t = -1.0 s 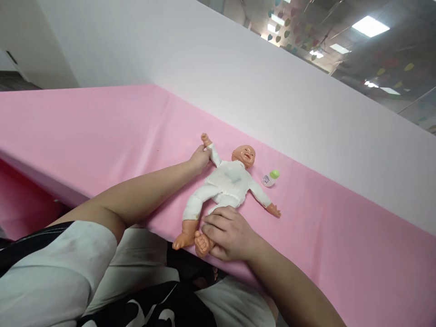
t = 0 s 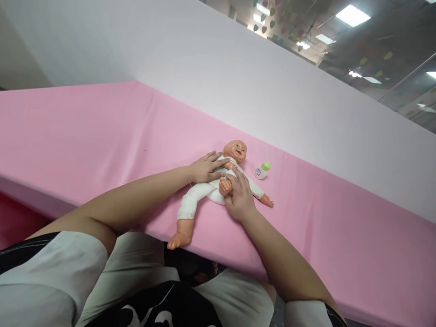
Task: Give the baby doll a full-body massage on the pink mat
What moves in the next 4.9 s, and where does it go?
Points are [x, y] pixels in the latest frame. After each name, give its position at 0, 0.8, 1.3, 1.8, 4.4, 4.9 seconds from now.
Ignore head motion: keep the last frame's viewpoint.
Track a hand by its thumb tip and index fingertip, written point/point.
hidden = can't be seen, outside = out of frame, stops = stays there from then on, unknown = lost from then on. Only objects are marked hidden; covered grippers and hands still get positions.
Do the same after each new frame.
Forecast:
baby doll with white cloth body: [221, 178] [222, 177] [221, 178] [222, 177] [214, 173] [215, 168]
left hand: [223, 174]/[229, 159] [199, 144]/[199, 144] [222, 176]/[228, 160] [199, 142]/[192, 136] [211, 175]/[216, 192] unknown
right hand: [227, 189]/[225, 175] [197, 239]/[192, 226] [229, 187]/[235, 170] [208, 231]/[201, 219] [232, 186]/[238, 165] [230, 184]/[240, 165]

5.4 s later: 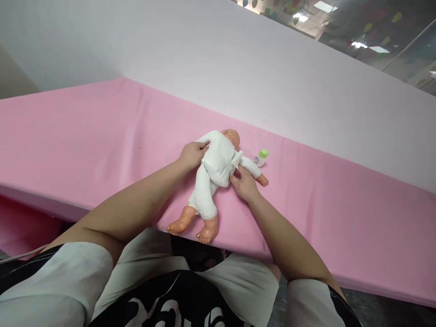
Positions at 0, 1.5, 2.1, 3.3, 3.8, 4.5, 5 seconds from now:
baby doll with white cloth body: [218, 161] [229, 160] [227, 162] [227, 165] [227, 165] stops
left hand: [208, 145]/[208, 151] [217, 184]/[222, 152] [231, 181]/[233, 161] [222, 184]/[224, 185] [224, 180]/[222, 180] [226, 175]/[225, 176] [223, 172]/[228, 170]
right hand: [229, 174]/[233, 161] [230, 187]/[239, 159] [227, 182]/[234, 161] [226, 186]/[226, 185] [228, 183]/[227, 179] [230, 177]/[228, 177] [230, 177]/[230, 167]

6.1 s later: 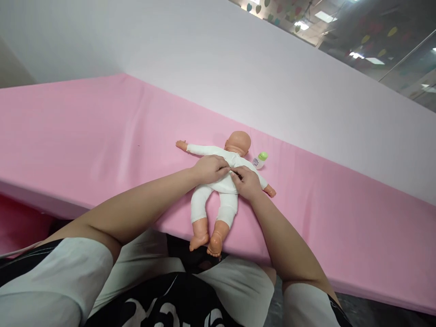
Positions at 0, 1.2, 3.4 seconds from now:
left hand: [229, 168]/[228, 172] [226, 168]/[231, 164] [234, 156]/[233, 154]
right hand: [232, 173]/[229, 170] [233, 173]/[232, 162] [234, 149]/[229, 155]

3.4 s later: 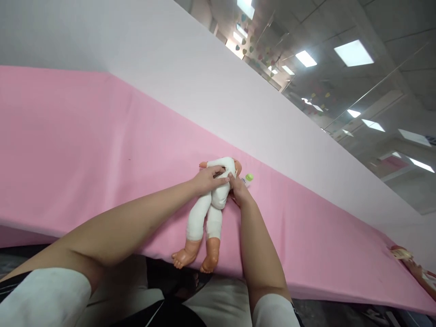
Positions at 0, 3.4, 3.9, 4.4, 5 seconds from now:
baby doll with white cloth body: [219, 183] [235, 204] [228, 195] [221, 191] [219, 190]
left hand: [229, 178]/[225, 175] [233, 203]/[232, 191] [229, 187]/[224, 187] [221, 180]/[212, 185] [213, 183]/[210, 181]

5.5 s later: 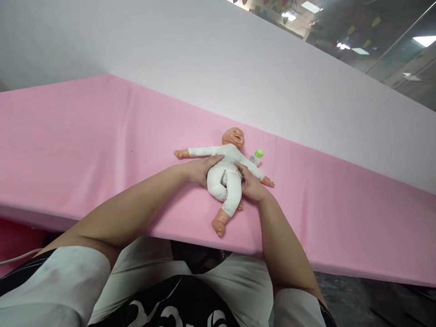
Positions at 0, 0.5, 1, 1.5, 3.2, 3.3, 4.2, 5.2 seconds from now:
baby doll with white cloth body: [228, 164] [228, 162] [225, 165] [222, 175] [220, 179] stops
left hand: [212, 184]/[221, 156] [217, 170]/[220, 165] [215, 178]/[215, 175] [215, 178]/[206, 176] [227, 137]/[226, 133] [225, 137]/[226, 132] [227, 138]/[226, 135] [226, 138]/[226, 137]
right hand: [234, 188]/[235, 164] [236, 182]/[235, 172] [232, 182]/[232, 176] [232, 179]/[232, 178] [237, 141]/[237, 135] [236, 143]/[238, 135] [231, 139]/[237, 139] [235, 140]/[237, 136]

